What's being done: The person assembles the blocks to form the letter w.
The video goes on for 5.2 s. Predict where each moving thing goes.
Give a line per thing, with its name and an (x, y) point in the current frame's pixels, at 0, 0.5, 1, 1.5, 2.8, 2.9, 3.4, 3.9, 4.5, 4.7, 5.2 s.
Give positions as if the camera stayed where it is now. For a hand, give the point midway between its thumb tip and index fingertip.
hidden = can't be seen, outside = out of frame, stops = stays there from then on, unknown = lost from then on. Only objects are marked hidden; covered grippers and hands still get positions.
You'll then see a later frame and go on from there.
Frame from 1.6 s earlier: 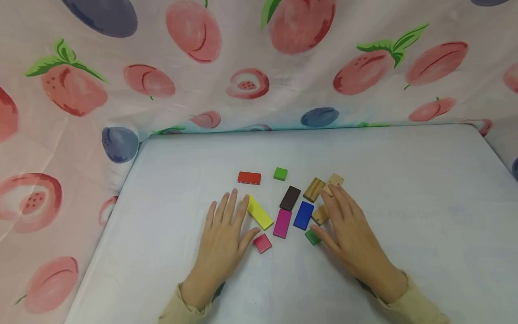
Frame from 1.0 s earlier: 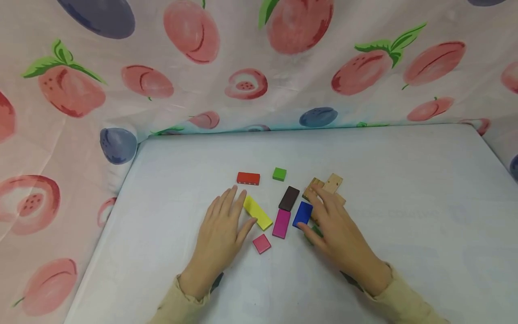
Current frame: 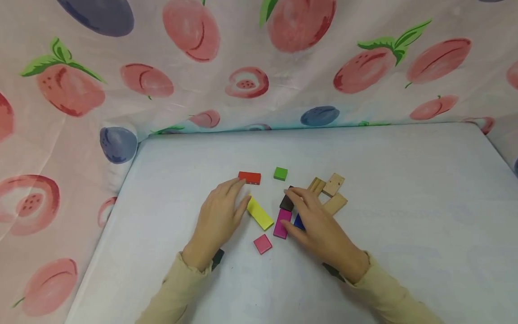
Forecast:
left hand: (248, 191) (248, 185) (250, 179) (251, 175) (249, 178) (249, 178) (246, 178) (243, 180) (241, 171) stops
right hand: (285, 209) (274, 210) (266, 211) (260, 210) (257, 215) stops

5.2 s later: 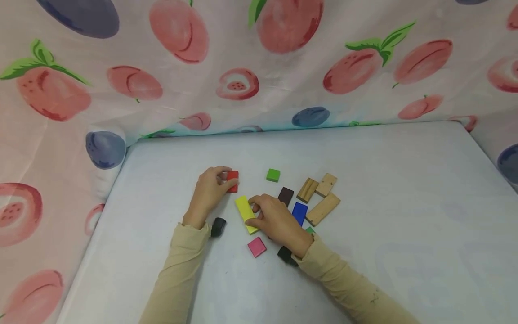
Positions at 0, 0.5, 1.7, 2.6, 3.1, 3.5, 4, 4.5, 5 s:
left hand: (236, 176) (234, 178) (233, 179) (231, 181) (237, 195) (245, 205) stops
right hand: (249, 213) (246, 213) (243, 209) (245, 215) (251, 227) (254, 237) (254, 247) (254, 247) (255, 241)

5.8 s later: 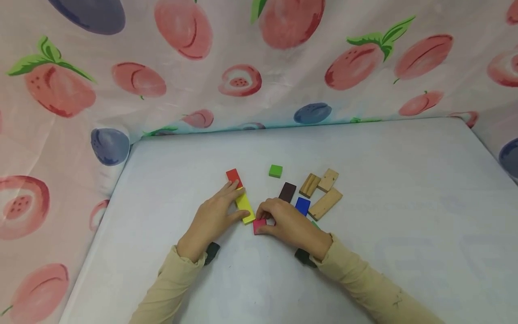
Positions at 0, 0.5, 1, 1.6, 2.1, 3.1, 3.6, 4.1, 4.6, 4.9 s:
dark brown rectangular block: (287, 193) (287, 193) (287, 193) (287, 193) (283, 196) (282, 196) (278, 197) (272, 202) (269, 206) (268, 207)
magenta rectangular block: (281, 222) (281, 222) (281, 222) (281, 222) (281, 222) (281, 222) (281, 222) (279, 227) (279, 232) (280, 234)
left hand: (248, 203) (248, 203) (249, 204) (259, 219) (262, 229) stops
right hand: (258, 227) (258, 225) (265, 213) (277, 201) (281, 198) (281, 196) (276, 197) (271, 203) (267, 208) (267, 211)

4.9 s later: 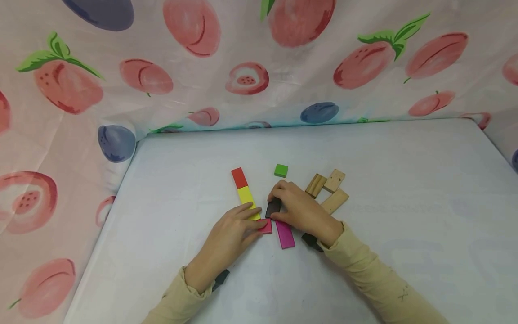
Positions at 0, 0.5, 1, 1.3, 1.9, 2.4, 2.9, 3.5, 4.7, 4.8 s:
right hand: (272, 210) (272, 211) (273, 211) (276, 214) (283, 226) (284, 230) (286, 235) (286, 238) (283, 233) (283, 231)

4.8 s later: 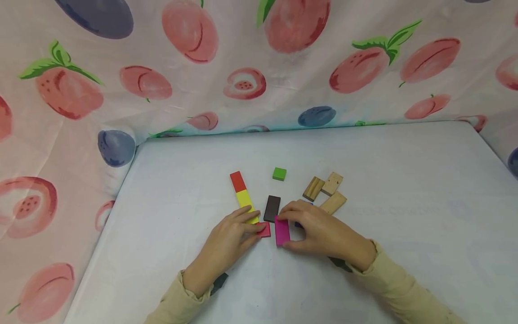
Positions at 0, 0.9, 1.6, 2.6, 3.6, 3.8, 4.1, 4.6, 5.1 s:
magenta rectangular block: (282, 230) (279, 209) (276, 198) (276, 190) stops
right hand: (281, 234) (279, 212) (275, 202) (275, 192) stops

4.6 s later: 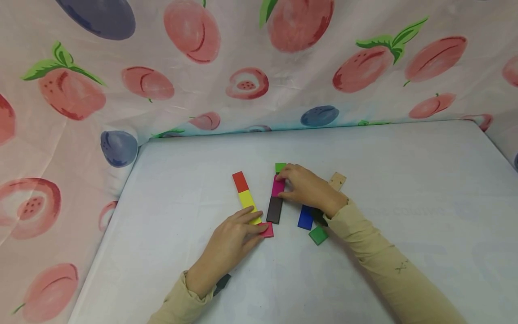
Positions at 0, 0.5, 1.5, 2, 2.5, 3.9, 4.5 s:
right hand: (278, 189) (279, 190) (282, 182) (280, 178) (280, 173) (285, 168) (288, 169)

